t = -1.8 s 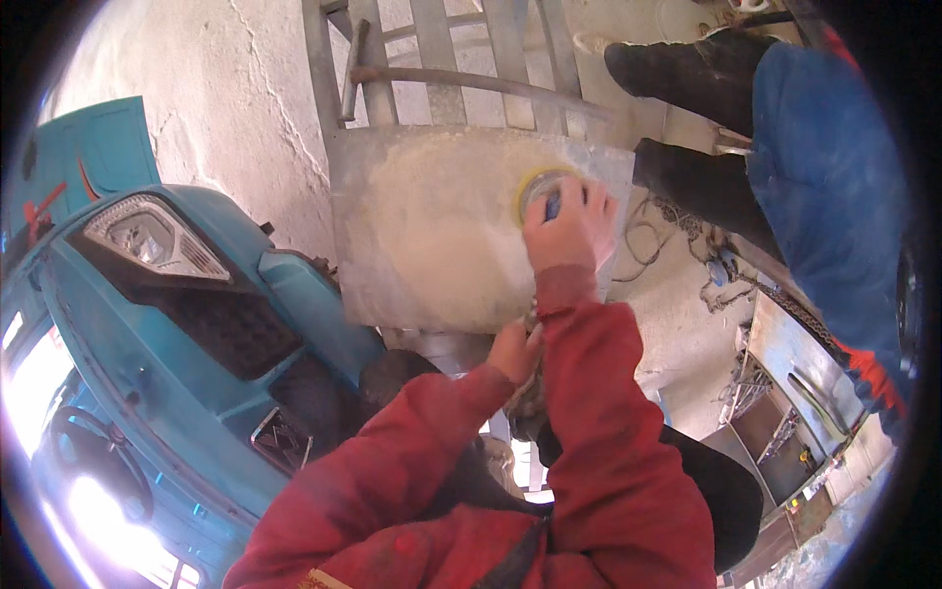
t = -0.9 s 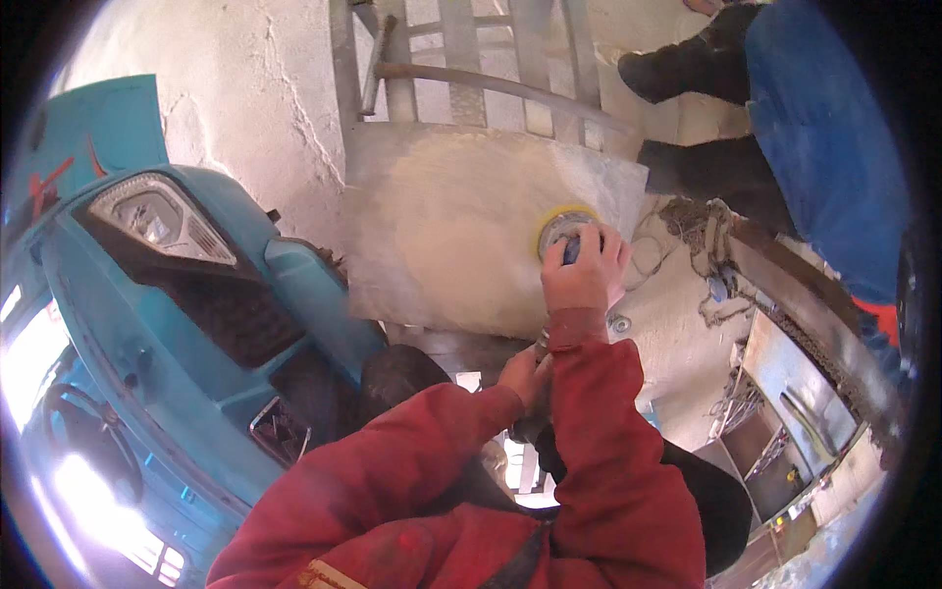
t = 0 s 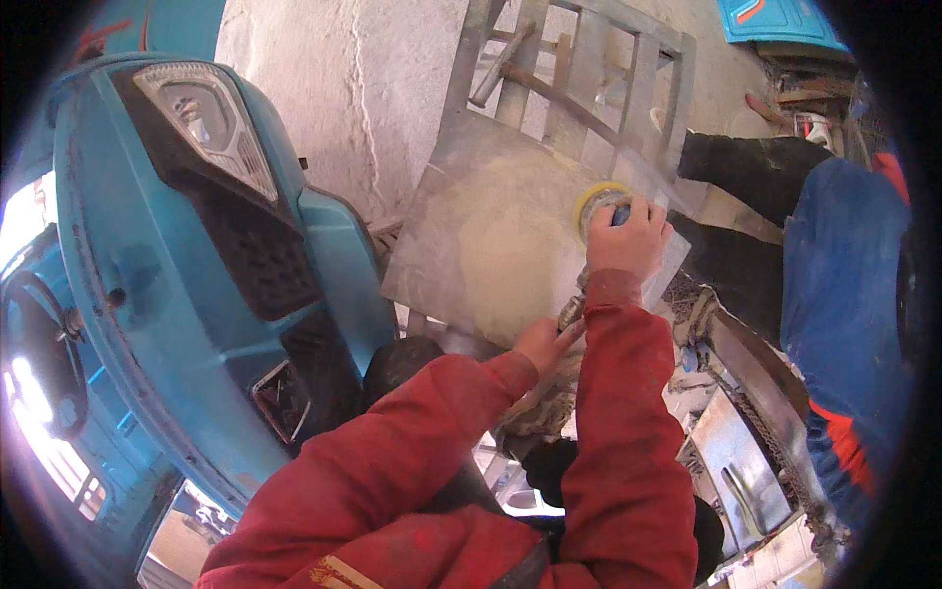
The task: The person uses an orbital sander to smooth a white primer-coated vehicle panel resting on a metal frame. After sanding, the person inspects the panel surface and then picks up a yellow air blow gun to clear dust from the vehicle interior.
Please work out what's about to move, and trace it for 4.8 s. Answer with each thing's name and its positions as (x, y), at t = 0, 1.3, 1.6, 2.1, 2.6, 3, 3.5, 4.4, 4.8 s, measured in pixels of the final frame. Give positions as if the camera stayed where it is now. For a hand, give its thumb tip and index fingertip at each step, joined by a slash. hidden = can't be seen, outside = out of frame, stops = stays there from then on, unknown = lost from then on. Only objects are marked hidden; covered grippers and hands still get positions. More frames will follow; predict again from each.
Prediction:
pneumatic orbital sander with yellow pad: (608, 214) (571, 182) (608, 209) (604, 204) (603, 201) (589, 198) (570, 185) (604, 204) (575, 185)
left hand: (576, 328)/(558, 339) (577, 318)/(556, 329) (588, 327)/(572, 337) (591, 319)/(566, 341) (591, 316)/(575, 336) (587, 317)/(565, 338) (581, 313)/(565, 329) (591, 320)/(578, 343) (578, 315)/(561, 334)
right hand: (611, 210)/(624, 204) (570, 173)/(583, 163) (610, 200)/(626, 192) (609, 195)/(623, 189) (602, 192)/(622, 184) (589, 189)/(604, 177) (573, 177)/(585, 165) (603, 199)/(618, 189) (576, 184)/(587, 169)

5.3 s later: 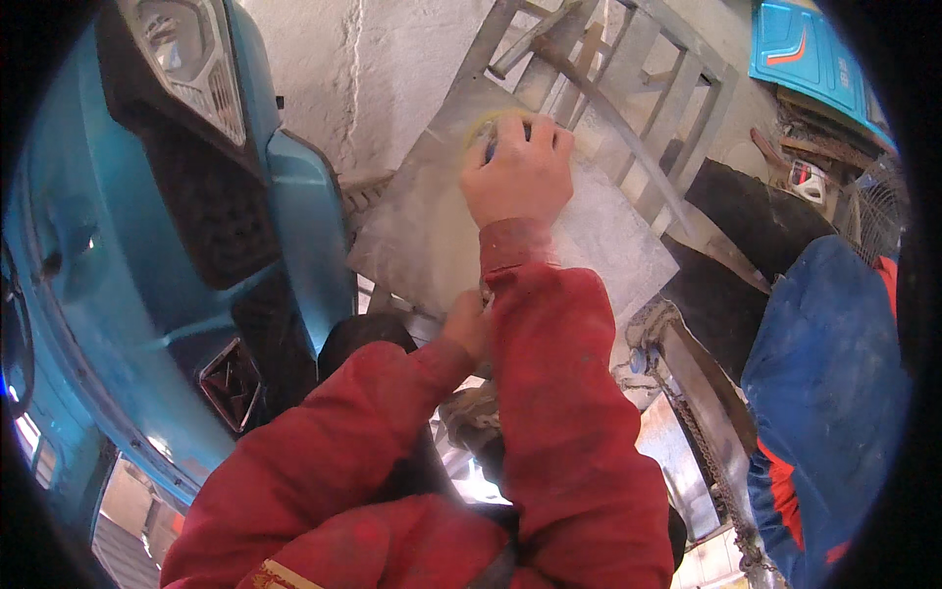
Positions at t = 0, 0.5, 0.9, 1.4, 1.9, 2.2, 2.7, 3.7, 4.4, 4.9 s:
pneumatic orbital sander with yellow pad: (496, 147) (561, 183) (611, 220) (556, 174) (509, 147) (620, 222) (608, 204) (598, 189) (610, 214) (481, 149)
left hand: (514, 306)/(498, 314) (541, 313)/(521, 325) (567, 333)/(541, 345) (538, 320)/(520, 325) (527, 324)/(522, 308) (568, 338)/(544, 336) (563, 317)/(546, 328) (565, 319)/(537, 328) (562, 336)/(543, 336) (504, 333)/(499, 329)
right hand: (494, 149)/(509, 133) (568, 180)/(583, 170) (626, 214)/(641, 209) (558, 173)/(575, 159) (514, 147)/(527, 137) (626, 210)/(642, 206) (615, 196)/(631, 190) (610, 184)/(625, 179) (619, 210)/(634, 206) (470, 159)/(479, 140)

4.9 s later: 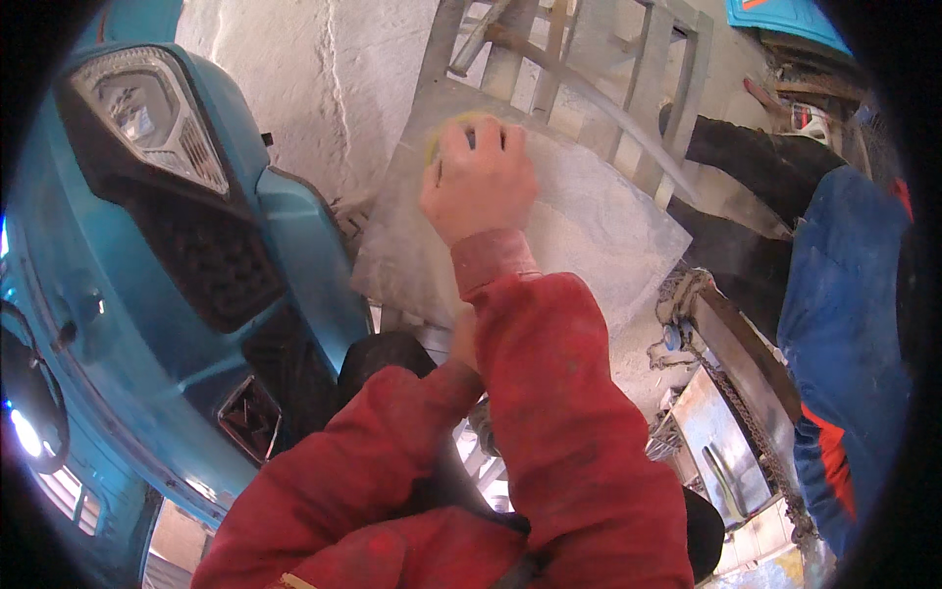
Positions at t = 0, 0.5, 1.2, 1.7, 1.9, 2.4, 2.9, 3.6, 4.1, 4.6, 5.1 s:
pneumatic orbital sander with yellow pad: (461, 150) (562, 192) (562, 199) (575, 183) (476, 166) (514, 155) (521, 136) (497, 133) (524, 165) (532, 158) (530, 138)
left hand: (519, 333)/(516, 330) (560, 335)/(541, 334) (550, 345)/(534, 328) (557, 323)/(539, 333) (523, 311)/(529, 319) (553, 299)/(548, 310) (557, 299)/(543, 305) (546, 293)/(543, 291) (567, 304)/(556, 312) stops
right hand: (447, 163)/(452, 143) (560, 193)/(575, 176) (560, 200)/(574, 191) (569, 175)/(583, 165) (470, 172)/(479, 156) (513, 150)/(521, 132) (510, 135)/(521, 120) (480, 148)/(488, 131) (514, 159)/(523, 146) (527, 154)/(540, 136) (528, 137)/(538, 127)

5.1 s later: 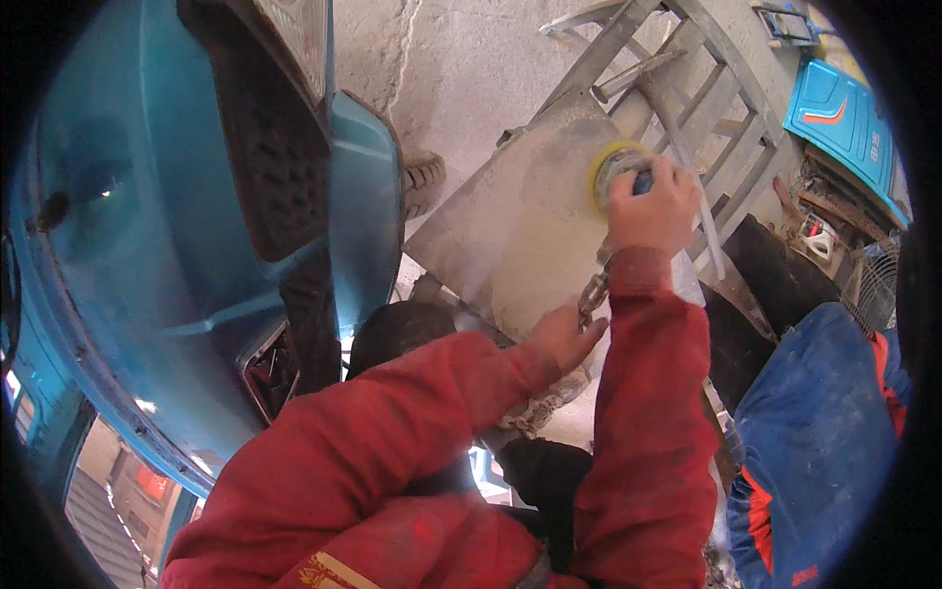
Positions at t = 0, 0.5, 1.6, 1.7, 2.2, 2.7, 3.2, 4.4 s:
pneumatic orbital sander with yellow pad: (626, 177) (603, 214) (646, 238) (639, 249) (658, 281) (672, 280) (658, 276) (643, 291)
left hand: (599, 332)/(581, 329) (602, 354)/(583, 344) (604, 365)/(586, 354) (599, 379)/(581, 372) (599, 390)/(578, 372) (603, 383)/(585, 367) (597, 378)/(574, 372) (587, 370)/(562, 360)
right hand: (635, 180)/(647, 176) (614, 214)/(626, 207) (660, 242)/(673, 238) (649, 254)/(662, 250) (672, 280)/(681, 278) (684, 282)/(694, 280) (670, 281)/(681, 280) (653, 293)/(666, 288)

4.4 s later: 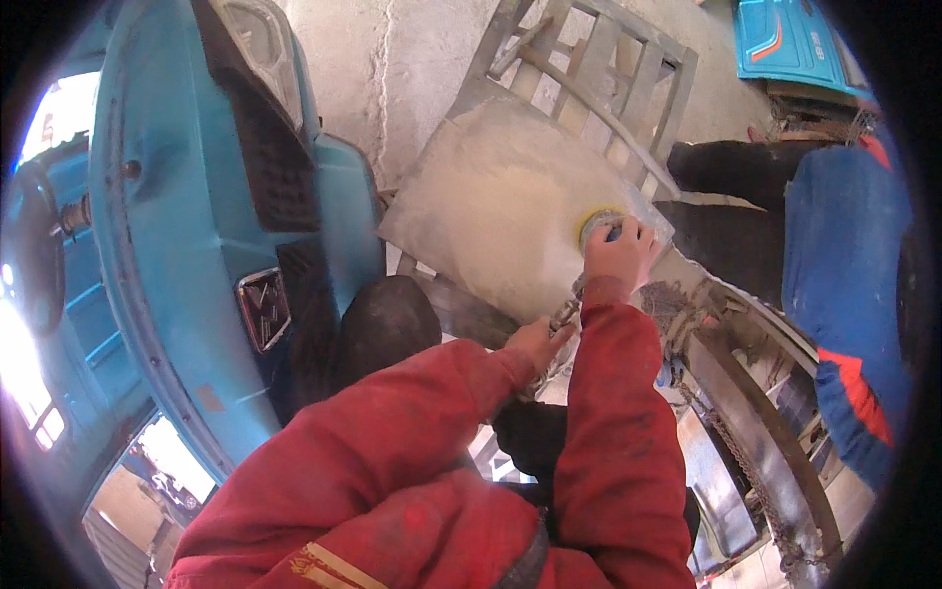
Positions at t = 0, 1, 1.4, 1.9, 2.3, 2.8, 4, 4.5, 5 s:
pneumatic orbital sander with yellow pad: (603, 233) (577, 257) (562, 267) (522, 263) (476, 245) (419, 219) (477, 222) (482, 175) (472, 152)
left hand: (574, 326)/(554, 329) (549, 343)/(527, 353) (536, 356)/(515, 361) (515, 357)/(499, 367) (502, 346)/(492, 354) (488, 330)/(481, 338) (507, 330)/(499, 344) (525, 297)/(521, 309) (533, 276)/(529, 289)
right hand: (609, 228)/(622, 222) (586, 254)/(602, 244) (565, 264)/(581, 257) (520, 264)/(533, 254) (464, 248)/(472, 237) (410, 222)/(414, 208) (463, 223)/(471, 210) (459, 176)/(470, 162) (460, 159)/(468, 143)

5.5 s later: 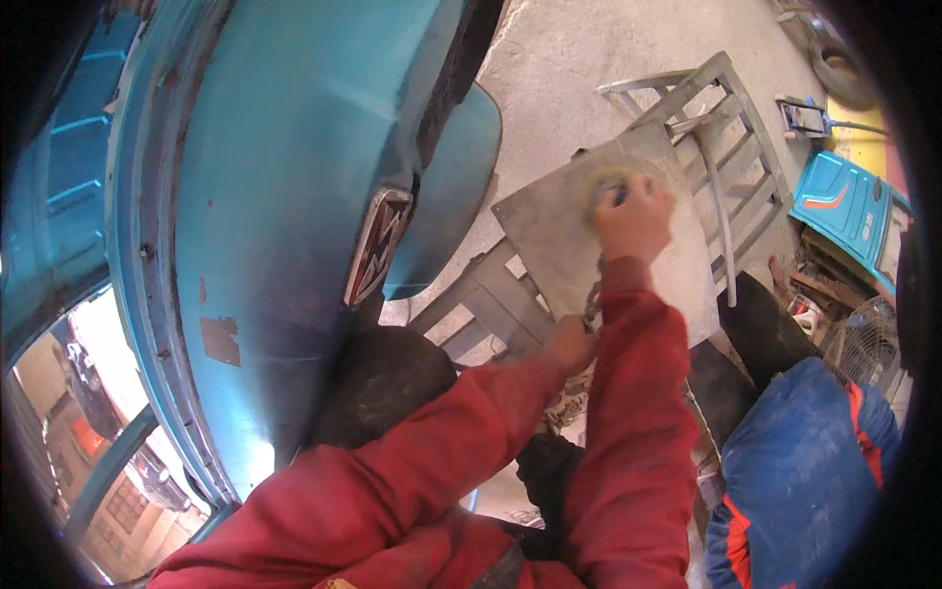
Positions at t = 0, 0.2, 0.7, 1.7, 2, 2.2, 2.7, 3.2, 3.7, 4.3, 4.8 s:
pneumatic orbital sander with yellow pad: (614, 194) (601, 220) (622, 210) (637, 198) (646, 192) (619, 222) (631, 234) (665, 234) (585, 238) (601, 282) (622, 317)
left hand: (607, 332)/(586, 337) (596, 350)/(575, 351) (602, 344)/(574, 343) (618, 332)/(591, 339) (618, 327)/(591, 335) (610, 348)/(583, 354) (610, 356)/(585, 356) (615, 347)/(587, 347) (571, 358)/(551, 360) (554, 383)/(533, 381) (556, 394)/(531, 394)
right hand: (618, 193)/(628, 185) (609, 221)/(619, 209) (628, 207)/(639, 199) (638, 193)/(650, 184) (643, 190)/(656, 181) (628, 215)/(638, 205) (640, 229)/(653, 221) (665, 225)/(676, 221) (588, 242)/(599, 231) (607, 284)/(621, 277) (625, 313)/(636, 311)

